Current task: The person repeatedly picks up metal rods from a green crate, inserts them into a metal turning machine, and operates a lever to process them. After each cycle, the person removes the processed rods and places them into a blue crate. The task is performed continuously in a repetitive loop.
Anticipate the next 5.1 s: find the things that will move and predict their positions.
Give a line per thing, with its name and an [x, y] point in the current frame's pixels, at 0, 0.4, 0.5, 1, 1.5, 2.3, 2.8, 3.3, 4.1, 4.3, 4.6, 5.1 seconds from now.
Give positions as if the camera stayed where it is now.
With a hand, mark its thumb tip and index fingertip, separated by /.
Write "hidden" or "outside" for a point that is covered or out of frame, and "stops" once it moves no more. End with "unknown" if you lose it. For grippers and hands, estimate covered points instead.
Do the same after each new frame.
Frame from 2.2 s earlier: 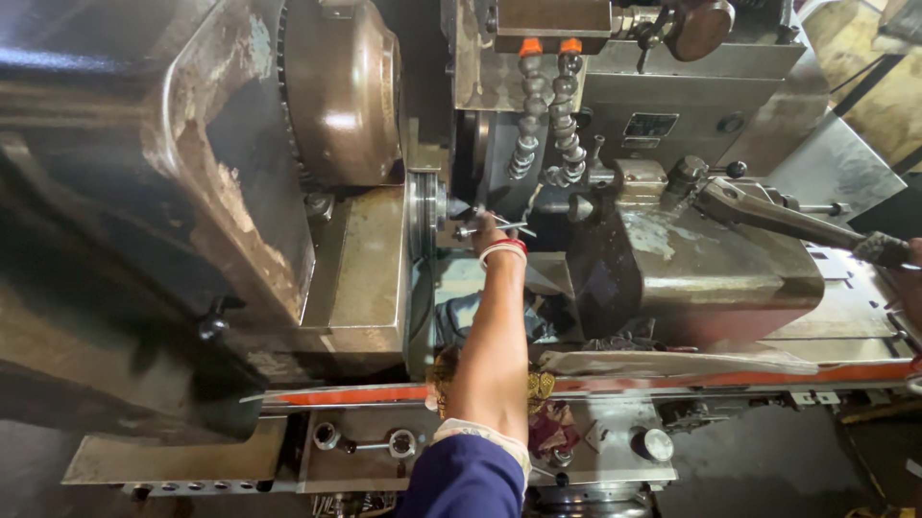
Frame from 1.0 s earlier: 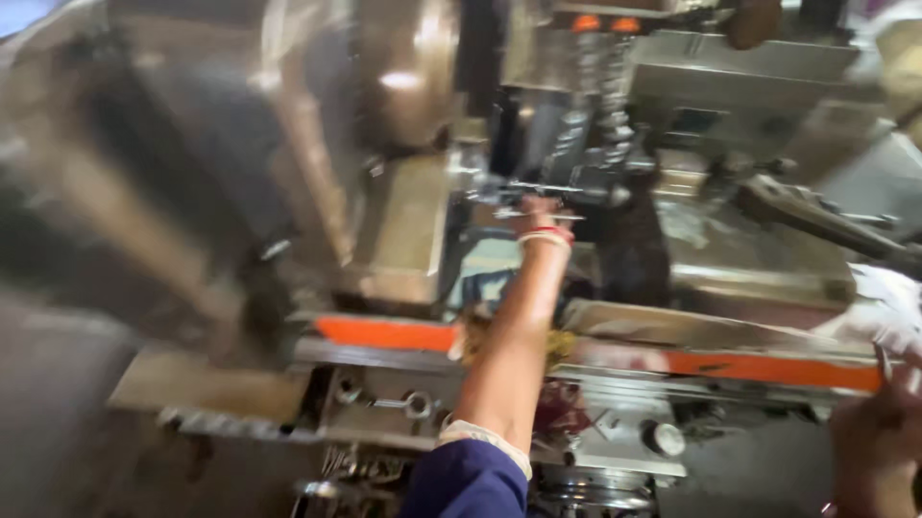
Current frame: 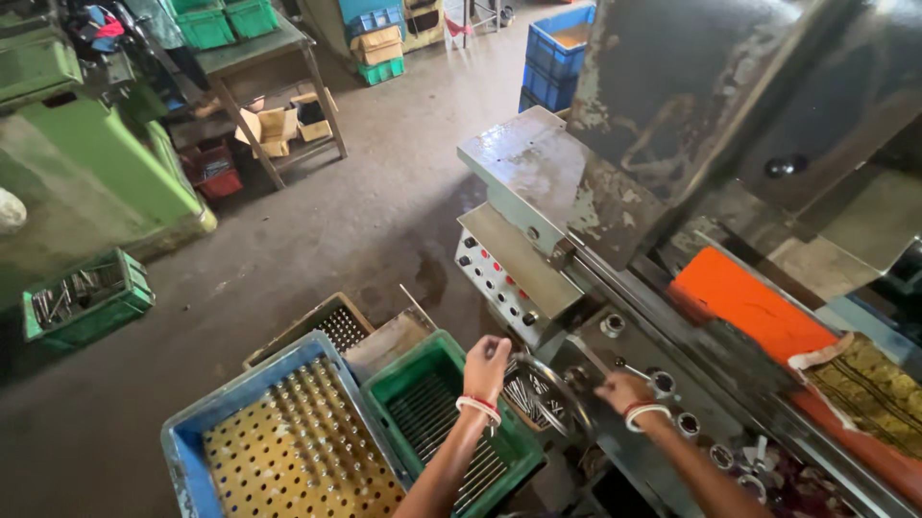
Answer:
thin steel rod: [491, 351] [475, 378] [468, 377] [460, 389] [439, 451] [283, 485] outside outside hidden hidden hidden hidden
thin steel rod: hidden hidden hidden hidden hidden hidden hidden hidden [382, 472] [426, 463] [463, 469] [453, 455]
small metal drive clamp: [507, 355] [496, 379] [493, 378] [477, 389] [428, 400] [282, 479] hidden hidden hidden [400, 465] [435, 441] [453, 455]
small hex key: [598, 388] [507, 397] [505, 396] [496, 391] [450, 402] [402, 385] hidden hidden [449, 425] [461, 468] [489, 463] outside
left hand: [507, 341]/[507, 349] [496, 361]/[493, 380] [489, 360]/[487, 380] [479, 372]/[470, 389] [437, 382]/[442, 403] [263, 469]/[273, 482] outside [332, 497]/[328, 515] [354, 468]/[354, 481] [392, 440]/[398, 468] [427, 430]/[435, 441] [475, 448]/[470, 437]
right hand: [582, 383]/[592, 373] [519, 377]/[510, 394] [519, 378]/[508, 396] [503, 390]/[499, 408] [461, 408]/[464, 419] [422, 389]/[420, 384] [413, 386]/[415, 372] [413, 396]/[421, 381] [447, 455]/[445, 436] [450, 479]/[455, 475] [487, 496]/[503, 499] outside

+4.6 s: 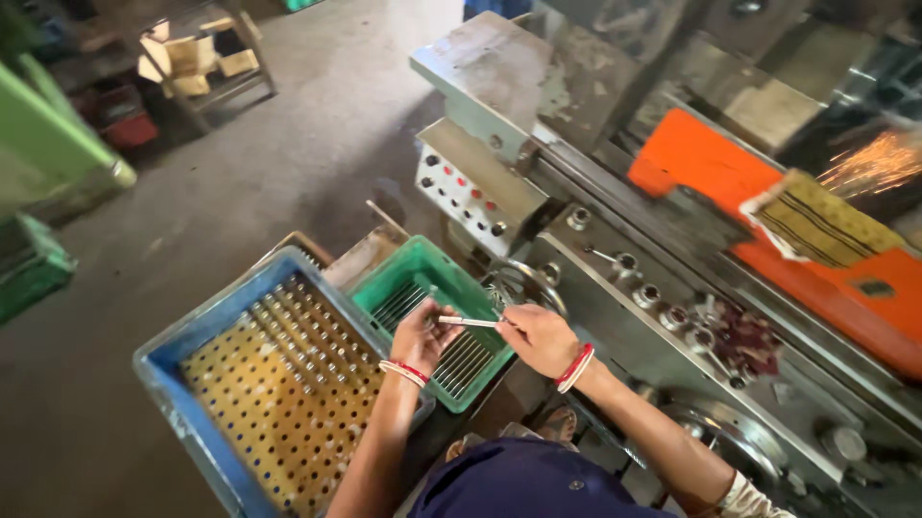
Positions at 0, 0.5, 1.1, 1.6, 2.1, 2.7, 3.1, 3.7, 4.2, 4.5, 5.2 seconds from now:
thin steel rod: [470, 321] [464, 304] [450, 373] [458, 387] [462, 402] [492, 357] [476, 338] [838, 138] [901, 195] outside [921, 164]
small metal drive clamp: [436, 309] [462, 303] [475, 334] [485, 345] [497, 362] [497, 361] [467, 305] [865, 69] hidden hidden hidden
small hex key: [497, 302] [521, 349] [497, 344] [508, 353] [516, 370] [517, 393] [650, 397] hidden hidden hidden hidden
left hand: [428, 301]/[437, 310] [483, 293]/[476, 287] [485, 312]/[477, 335] [497, 322]/[485, 346] [508, 339]/[495, 360] [524, 348]/[498, 364] [467, 280]/[472, 297] [876, 78]/[881, 76] outside outside [915, 94]/outside
right hand: [499, 328]/[513, 329] [508, 357]/[519, 348] [508, 361]/[506, 347] [515, 365]/[515, 351] [521, 389]/[526, 380] [515, 411]/[559, 419] [627, 384]/[656, 407] outside outside outside outside

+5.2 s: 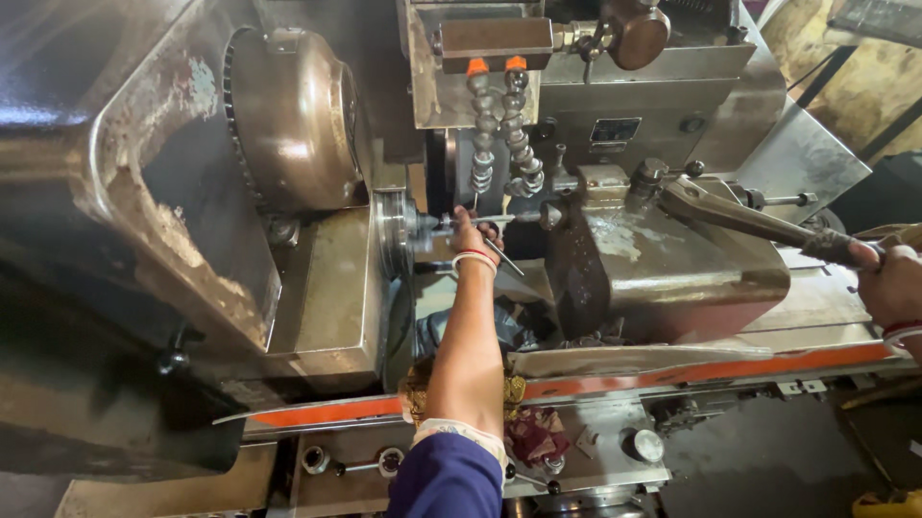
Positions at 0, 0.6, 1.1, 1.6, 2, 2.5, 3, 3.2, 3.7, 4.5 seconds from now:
thin steel rod: [497, 219] [477, 231] [469, 249] [468, 237] [472, 232] [488, 254] [339, 385] outside outside outside
thin steel rod: [501, 255] [505, 257] [492, 255] [476, 224] [479, 220] [480, 228] [480, 228] [480, 228] hidden hidden
small metal drive clamp: [448, 220] [448, 227] [441, 250] [429, 247] [433, 247] [449, 267] [313, 416] outside outside outside
small hex key: hidden [829, 293] hidden hidden hidden [817, 365] outside outside outside outside
long metal lever with dark grip: [764, 224] [758, 234] [756, 225] [755, 217] [760, 226] [762, 246] hidden hidden hidden hidden
left hand: [452, 199]/[474, 206] [446, 210]/[459, 209] [451, 222]/[463, 221] [442, 213]/[442, 211] [442, 210]/[442, 209] [470, 231]/[471, 234] [350, 416]/[340, 408] outside outside outside
right hand: [844, 230]/[873, 257] [841, 264]/[876, 290] unknown

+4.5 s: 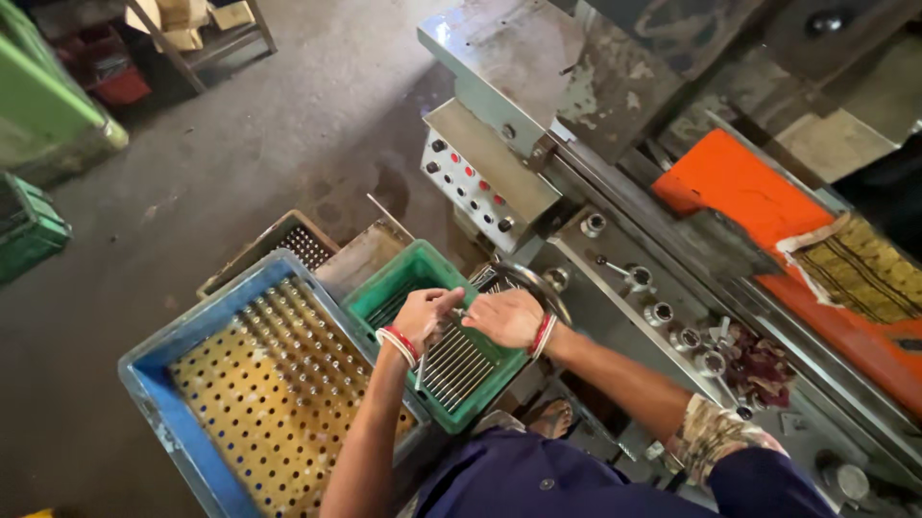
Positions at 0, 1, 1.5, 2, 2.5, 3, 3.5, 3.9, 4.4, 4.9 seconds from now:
thin steel rod: [424, 357] [298, 418] hidden hidden hidden hidden hidden hidden hidden hidden
thin steel rod: hidden hidden hidden [448, 375] [393, 383] [483, 365] [521, 347] [543, 393] [541, 410] [508, 422]
small metal drive clamp: [451, 312] hidden hidden hidden [367, 389] [449, 336] [522, 345] [561, 353] [571, 354] [542, 369]
small hex key: [465, 314] hidden hidden hidden [409, 378] [498, 369] [587, 361] [584, 369] [580, 378] [576, 389]
left hand: [454, 287]/[449, 304] [307, 393]/[320, 415] [345, 382]/[341, 395] [338, 377]/[330, 394] [358, 368]/[367, 392] [442, 333]/[452, 340] [548, 331]/[531, 325] [571, 332]/[568, 352] [583, 336]/[579, 358] [555, 349]/[546, 372]
right hand: [469, 311]/[479, 309] [448, 382]/[452, 381] [454, 371]/[449, 367] [471, 374]/[467, 367] [411, 397]/[416, 384] [506, 387]/[520, 384] [586, 383]/[586, 381] [637, 390]/[638, 382] [633, 389]/[629, 377] [589, 403]/[591, 397]

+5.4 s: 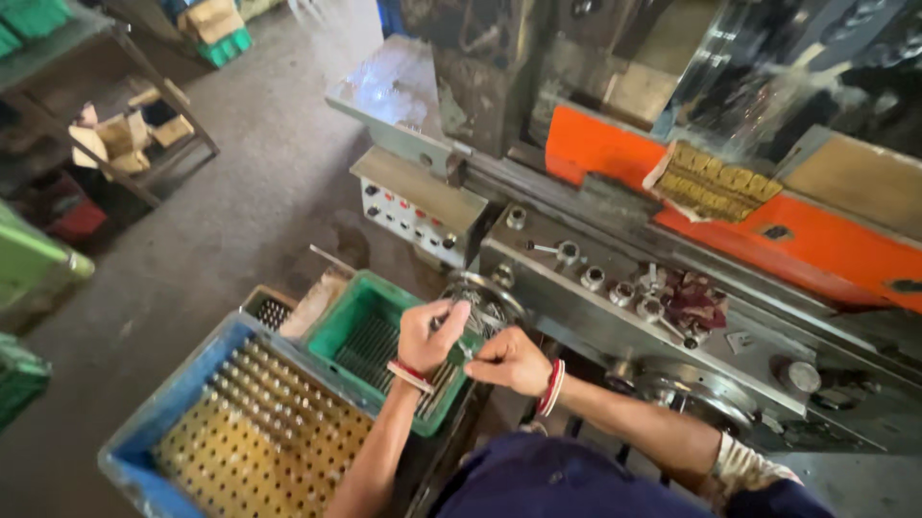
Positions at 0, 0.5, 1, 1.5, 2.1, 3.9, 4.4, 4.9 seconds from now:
thin steel rod: hidden hidden hidden hidden [794, 58] [785, 80] [747, 77] [767, 75]
thin steel rod: [436, 324] [390, 381] [409, 334] [650, 99] [785, 132] [808, 95] [785, 82] [798, 53]
small metal drive clamp: hidden hidden hidden hidden [754, 51] [768, 40] [737, 59] [737, 61]
small metal drive clamp: [447, 328] [372, 355] [401, 303] [651, 48] hidden hidden hidden [762, 46]
left hand: [463, 304]/[457, 325] [370, 321]/[378, 335] [404, 282]/[405, 283] [674, 53]/[679, 52] [811, 57]/[805, 74] [767, 44]/[783, 49] [765, 47]/[774, 51] [761, 40]/[760, 42]
right hand: [468, 369]/[499, 375] [575, 397]/[591, 416] [697, 474]/[698, 472] outside outside outside unknown

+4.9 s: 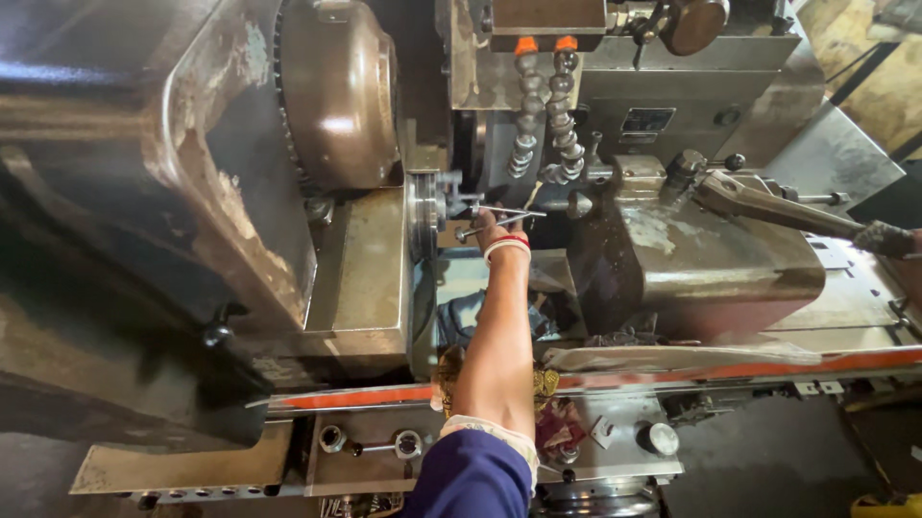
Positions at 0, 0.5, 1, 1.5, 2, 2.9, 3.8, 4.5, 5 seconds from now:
thin steel rod: [497, 224] [499, 223] [504, 224] [495, 237] [429, 289] outside outside outside hidden
small metal drive clamp: [464, 235] [472, 248] [473, 247] [464, 245] [417, 300] outside outside hidden hidden
small hex key: hidden hidden hidden [900, 313] [652, 459] outside outside hidden hidden
long metal lever with dark grip: [807, 216] [808, 218] [797, 230] [826, 233] hidden hidden hidden hidden hidden
left hand: [473, 197]/[473, 195] [468, 196]/[484, 186] [469, 198]/[477, 192] [475, 202]/[485, 201] [469, 287]/[463, 289] outside outside outside outside
right hand: [888, 237]/[887, 272] [891, 237]/[892, 276] [887, 264]/[903, 305] [913, 281]/outside outside/[430, 489] outside outside outside outside

